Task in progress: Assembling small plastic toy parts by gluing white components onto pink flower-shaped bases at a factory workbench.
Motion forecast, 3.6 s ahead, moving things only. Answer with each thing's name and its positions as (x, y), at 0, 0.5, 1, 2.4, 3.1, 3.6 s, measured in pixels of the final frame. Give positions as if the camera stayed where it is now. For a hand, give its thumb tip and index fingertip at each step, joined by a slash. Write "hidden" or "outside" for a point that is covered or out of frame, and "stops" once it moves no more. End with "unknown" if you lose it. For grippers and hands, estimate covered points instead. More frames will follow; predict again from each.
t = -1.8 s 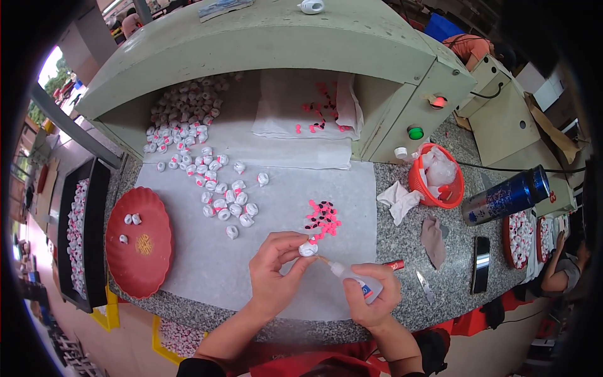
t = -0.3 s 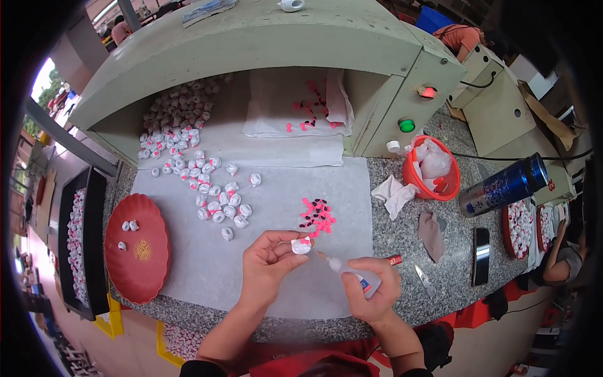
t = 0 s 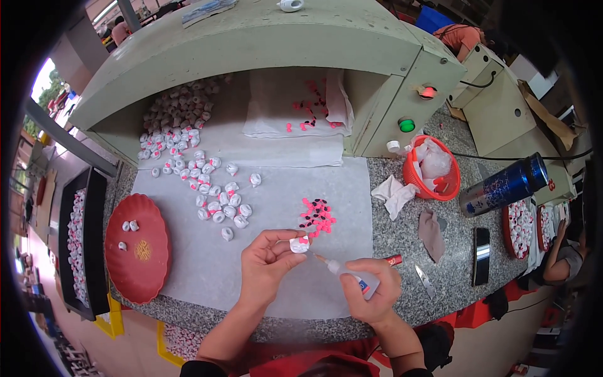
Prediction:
clear plastic glue bottle: (358, 280) (350, 246) (325, 245) (346, 260) (347, 255) (346, 248)
small white toy head with pink bow: (299, 245) (285, 235) (271, 222) (309, 251) (311, 249) (306, 246)
left hand: (301, 257)/(294, 235) (291, 248)/(282, 225) (273, 234)/(263, 212) (307, 260)/(310, 240) (307, 256)/(305, 236) (291, 252)/(293, 237)
right hand: (344, 276)/(353, 265) (341, 255)/(346, 245) (316, 241)/(318, 235) (319, 257)/(320, 246) (317, 256)/(321, 240) (314, 249)/(317, 242)

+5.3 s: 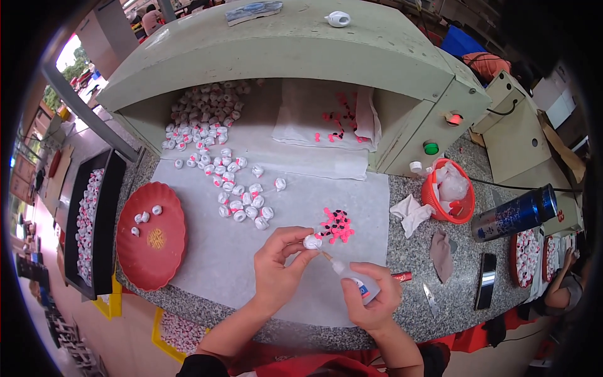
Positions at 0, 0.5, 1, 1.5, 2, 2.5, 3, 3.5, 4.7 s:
clear plastic glue bottle: (358, 283) (359, 283) (360, 282) (358, 284) (411, 227) (407, 249) (391, 271) (389, 249) (365, 288)
small white toy head with pink bow: (313, 241) (315, 244) (314, 243) (324, 250) (332, 256) (342, 263) (333, 254) (327, 248) (316, 243)
white wiping cloth: (411, 213) (411, 213) (411, 213) (411, 213) (409, 207) (372, 237) (352, 264) (409, 238) (409, 238)

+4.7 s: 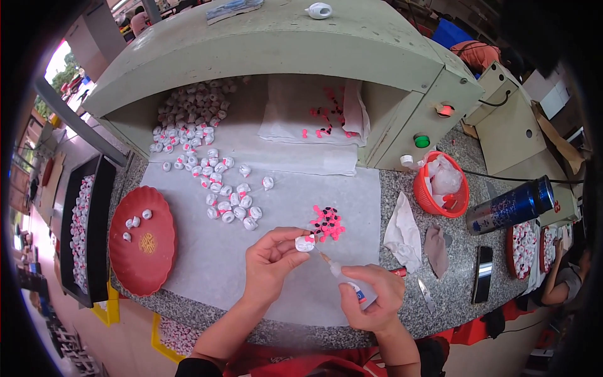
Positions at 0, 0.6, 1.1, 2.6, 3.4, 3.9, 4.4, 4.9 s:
clear plastic glue bottle: (356, 287) (359, 286) (321, 238) (350, 261) (361, 263) (357, 270) stops
small white toy head with pink bow: (304, 243) (310, 246) (261, 215) (286, 226) (322, 255) (320, 258) (322, 258) (319, 253)
left hand: (305, 257)/(301, 233) (308, 258)/(307, 232) (265, 227)/(256, 204) (289, 237)/(282, 215) (318, 266)/(320, 247) (318, 267)/(321, 248) (318, 267)/(322, 248) (316, 263)/(317, 243)
right hand: (343, 282)/(349, 269) (349, 283)/(351, 269) (318, 241)/(320, 228) (331, 264)/(333, 257) (331, 262)/(336, 259) (329, 265)/(331, 254) stops

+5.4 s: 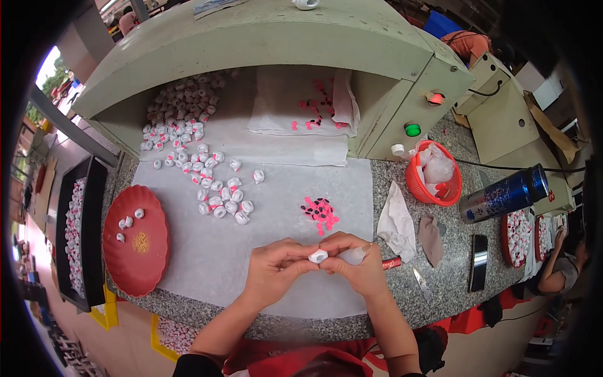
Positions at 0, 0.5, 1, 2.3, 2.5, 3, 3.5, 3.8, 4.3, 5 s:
clear plastic glue bottle: (353, 255) (349, 251) (348, 244) (348, 276) (348, 275) (347, 278) (347, 277) (346, 277) (350, 275) (352, 276)
small white toy head with pink bow: (318, 255) (315, 251) (142, 212) stops
small white toy head with pink bow: (258, 175) (258, 175) (258, 175) (298, 238) stops
left hand: (309, 265)/(313, 248) (309, 259)/(310, 244) (194, 193)/(186, 185) (299, 246)/(294, 228) (300, 247)/(295, 229) (297, 247)/(297, 228) (298, 249)/(299, 229) (299, 250)/(300, 230) (297, 248)/(297, 229) (299, 253)/(294, 229)
right hand: (322, 264)/(324, 249) (320, 256)/(322, 247) (327, 243)/(333, 227) (334, 274)/(345, 260) (336, 274)/(344, 260) (334, 278)/(342, 263) (333, 276)/(341, 262) (333, 276)/(340, 262) (338, 272)/(345, 261) (339, 272)/(347, 260)

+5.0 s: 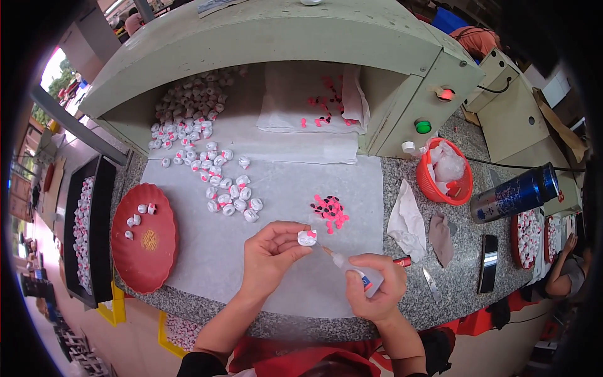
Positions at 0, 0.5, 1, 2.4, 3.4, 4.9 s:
clear plastic glue bottle: (361, 275) (371, 236) (340, 240) (352, 254) (325, 242) (348, 241)
small white toy head with pink bow: (306, 238) (300, 235) (278, 219) (317, 247) (303, 240) (317, 241)
tiny pink and black plastic piece: hidden hidden hidden (322, 247) (303, 243) hidden
left hand: (308, 251)/(303, 227) (304, 248)/(300, 226) (282, 231)/(274, 208) (312, 255)/(317, 235) (300, 245)/(304, 231) (315, 250)/(313, 233)
right hand: (348, 271)/(357, 259) (359, 245)/(364, 234) (337, 241)/(340, 232) (326, 253)/(330, 244) (311, 247)/(318, 240) (324, 247)/(323, 236)

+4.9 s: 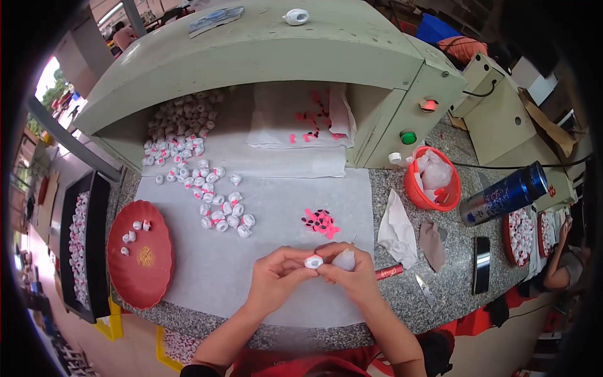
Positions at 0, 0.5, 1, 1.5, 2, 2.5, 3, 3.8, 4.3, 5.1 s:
clear plastic glue bottle: (344, 260) hidden hidden hidden hidden hidden hidden (355, 271) (351, 272) (343, 274)
small white toy head with pink bow: (314, 261) hidden hidden hidden hidden hidden hidden (321, 264) (320, 265) (121, 252)
left hand: (312, 269)/(310, 253) (314, 268)/(312, 266) (283, 294)/(285, 295) (282, 285)/(282, 281) (289, 270)/(287, 260) (294, 261)/(290, 249) (290, 255)/(289, 248) (316, 274)/(318, 253) (315, 274)/(320, 256) (229, 247)/(232, 235)
right hand: (321, 267)/(319, 255) (319, 268)/(321, 260) (311, 270)/(310, 265) (312, 272)/(312, 264) (307, 269)/(307, 262) (317, 266)/(311, 247) (308, 266)/(305, 246) (330, 270)/(330, 255) (328, 272)/(330, 260) (323, 278)/(326, 262)

